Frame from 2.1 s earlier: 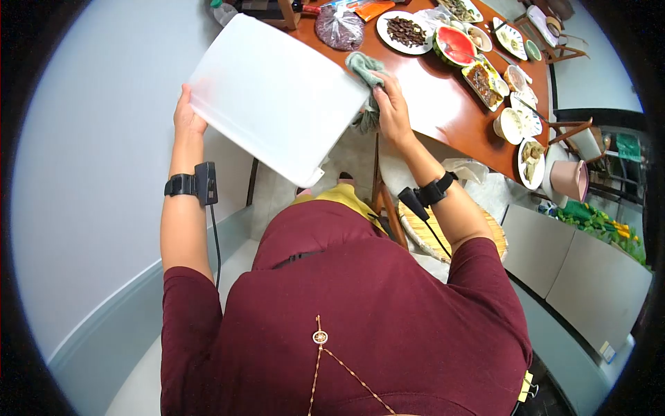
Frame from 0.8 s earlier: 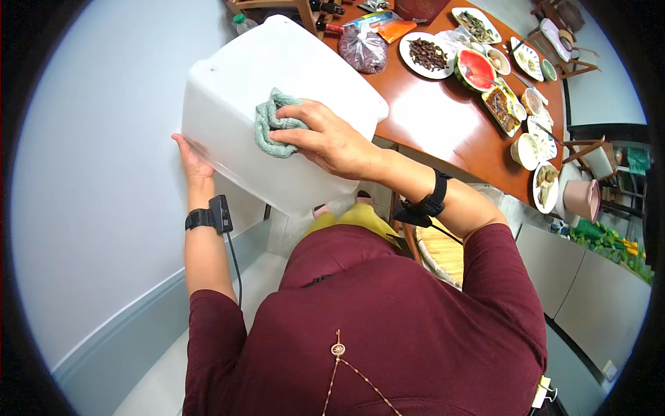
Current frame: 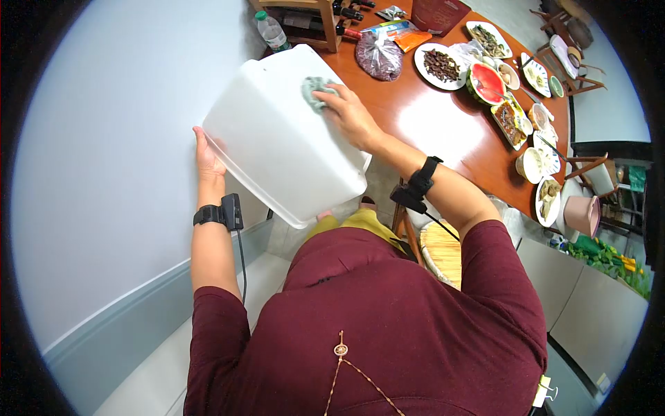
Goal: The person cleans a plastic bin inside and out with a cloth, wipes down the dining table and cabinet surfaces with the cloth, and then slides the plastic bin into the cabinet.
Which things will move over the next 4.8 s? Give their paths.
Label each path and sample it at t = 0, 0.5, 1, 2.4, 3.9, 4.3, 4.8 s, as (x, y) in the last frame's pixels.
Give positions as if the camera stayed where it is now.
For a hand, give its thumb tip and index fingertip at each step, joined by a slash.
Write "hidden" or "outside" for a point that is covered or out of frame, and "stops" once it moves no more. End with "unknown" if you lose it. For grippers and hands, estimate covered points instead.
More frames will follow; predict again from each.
translucent white plastic bin: (285, 133) (290, 133) (281, 145) (302, 117) (304, 113) (307, 106) (307, 97)
green cleaning cloth: (317, 94) (352, 84) (365, 132) (394, 101) (393, 44) (336, 108) (343, 80)
left hand: (192, 127)/(214, 119) (188, 128)/(211, 115) (185, 141)/(201, 135) (191, 114)/(216, 99) (252, 93)/(253, 79) (258, 85)/(257, 72) (265, 88)/(261, 77)
right hand: (327, 112)/(315, 94) (351, 88)/(348, 76) (365, 124)/(358, 120) (390, 122)/(395, 102) (381, 59)/(393, 26) (344, 117)/(338, 100) (335, 101)/(343, 77)

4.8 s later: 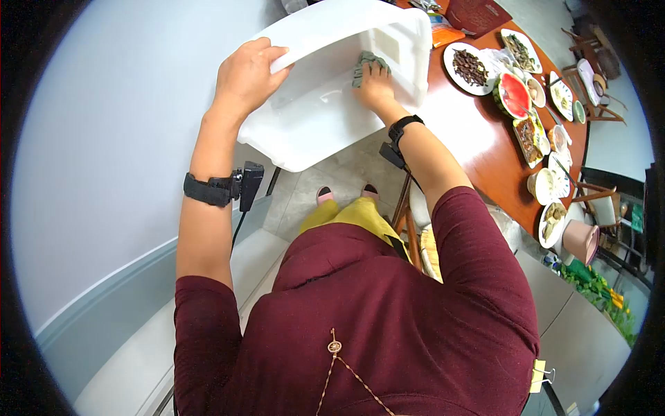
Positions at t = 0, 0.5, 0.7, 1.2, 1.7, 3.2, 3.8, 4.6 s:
green cleaning cloth: (367, 66) (342, 85) (315, 104) (362, 69) (369, 100) (328, 85) (296, 136) (332, 112)
left hand: (284, 65)/(281, 52) (297, 65)/(289, 52) (290, 67)/(290, 49) (299, 62)/(306, 42) (295, 56)/(296, 39) (304, 68)/(302, 50) (294, 55)/(293, 40) (298, 56)/(300, 40)
right hand: (356, 87)/(367, 63) (342, 92)/(337, 77) (324, 112)/(314, 98) (366, 82)/(363, 62) (385, 112)/(375, 96) (332, 101)/(321, 86) (310, 141)/(297, 142) (337, 97)/(336, 82)

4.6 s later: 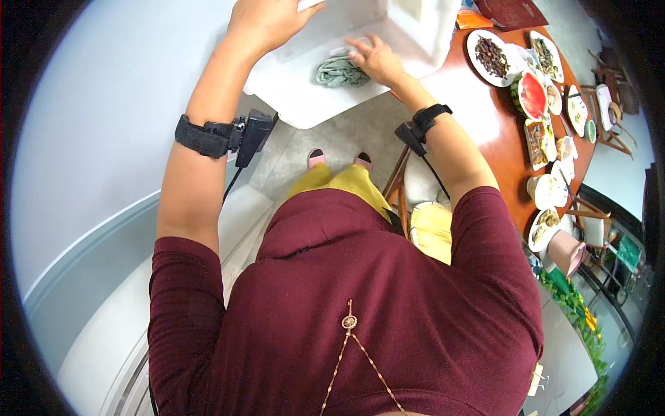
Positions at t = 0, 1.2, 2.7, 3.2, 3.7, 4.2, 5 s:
translucent white plastic bin: (348, 44) (346, 40) (361, 41) (363, 44) (356, 47) (345, 33) (347, 20)
green cleaning cloth: (341, 72) (360, 43) (290, 65) (284, 69) (316, 101) (381, 48) (356, 33)
left hand: (319, 2)/outside (341, 8)/outside outside outside outside outside (331, 0)/outside
right hand: (349, 57)/(350, 42) (363, 48)/(362, 43) (287, 64)/(270, 54) (296, 64)/(276, 60) (328, 108)/(321, 105) (389, 53)/(380, 45) (373, 37)/(364, 26)

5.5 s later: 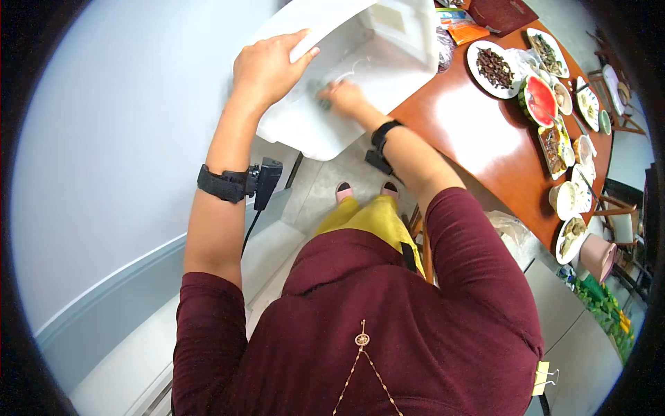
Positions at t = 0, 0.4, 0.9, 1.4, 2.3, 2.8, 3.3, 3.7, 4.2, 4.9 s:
green cleaning cloth: (321, 93) (344, 66) (340, 69) (307, 115) (348, 116) (420, 79) (389, 66) (352, 103) (353, 110) (356, 126)
left hand: (317, 50)/(307, 34) (294, 45)/(285, 33) (301, 47)/(296, 32) (304, 48)/(295, 31) (308, 56)/(299, 36) (313, 64)/(308, 43) (321, 73)/(317, 50) (310, 78)/(311, 52) (314, 84)/(317, 57) (324, 94)/(318, 63)
right hand: (336, 103)/(321, 99) (359, 69)/(346, 61) (347, 74)/(340, 66) (321, 118)/(308, 121) (366, 125)/(354, 122) (430, 95)/(421, 86) (391, 81)/(388, 68) (365, 111)/(353, 104) (376, 76)/(375, 63) (383, 141)/(366, 131)

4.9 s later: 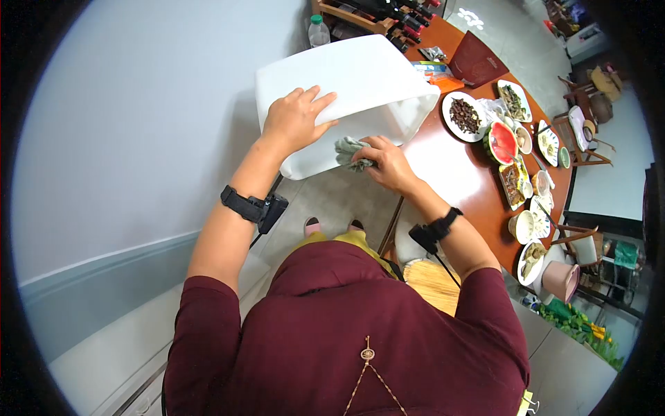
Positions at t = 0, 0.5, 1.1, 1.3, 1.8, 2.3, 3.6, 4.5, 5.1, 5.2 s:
translucent white plastic bin: (345, 102) (337, 105) (338, 106) (338, 105) (338, 103) (331, 104) (355, 106) (357, 113) stops
green cleaning cloth: (351, 153) (362, 82) (306, 87) (305, 88) (329, 53) (269, 95) (304, 112) (324, 112) (366, 151) (385, 134)
left hand: (333, 121)/(334, 95) (319, 127)/(312, 97) (286, 100)/(261, 90) (285, 107)/(264, 97) (290, 105)/(267, 95) (284, 101)/(247, 83) (292, 100)/(280, 94) (295, 104)/(279, 95) (304, 101)/(282, 91) (305, 102)/(282, 91)
right hand: (371, 167)/(359, 158) (372, 89)/(367, 68) (317, 100)/(301, 85) (320, 87)/(302, 73) (321, 68)/(324, 50) (283, 97)/(265, 97) (322, 108)/(310, 112) (357, 121)/(345, 123) (383, 163)/(377, 158) (397, 143)/(390, 135)

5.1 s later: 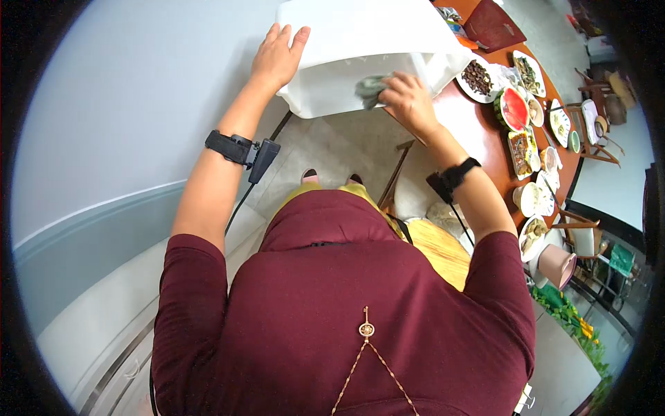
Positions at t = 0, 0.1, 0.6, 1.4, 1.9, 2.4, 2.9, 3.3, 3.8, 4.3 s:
translucent white plastic bin: (366, 52) (366, 52) (372, 53) (372, 56) (299, 93) (279, 128) (288, 132) stops
green cleaning cloth: (372, 89) (392, 79) (335, 99) (453, 127) (419, 97) (441, 70) (432, 122) (461, 191) (442, 127) (454, 167)
left hand: (307, 32)/(284, 26) (308, 34)/(285, 26) (311, 31)/(290, 24) (295, 58)/(319, 36) (208, 108)/(207, 89) (209, 135)/(207, 122) (235, 127)/(229, 121) (244, 123)/(239, 118) (246, 126)/(240, 122) (246, 127)/(241, 123)
right hand: (389, 103)/(383, 98) (404, 89)/(397, 80) (347, 115)/(331, 108) (443, 138)/(452, 126) (424, 106)/(425, 93) (432, 75)/(442, 64) (444, 129)/(432, 123) (470, 193)/(459, 185) (447, 145)/(441, 127) (459, 166)/(456, 151)

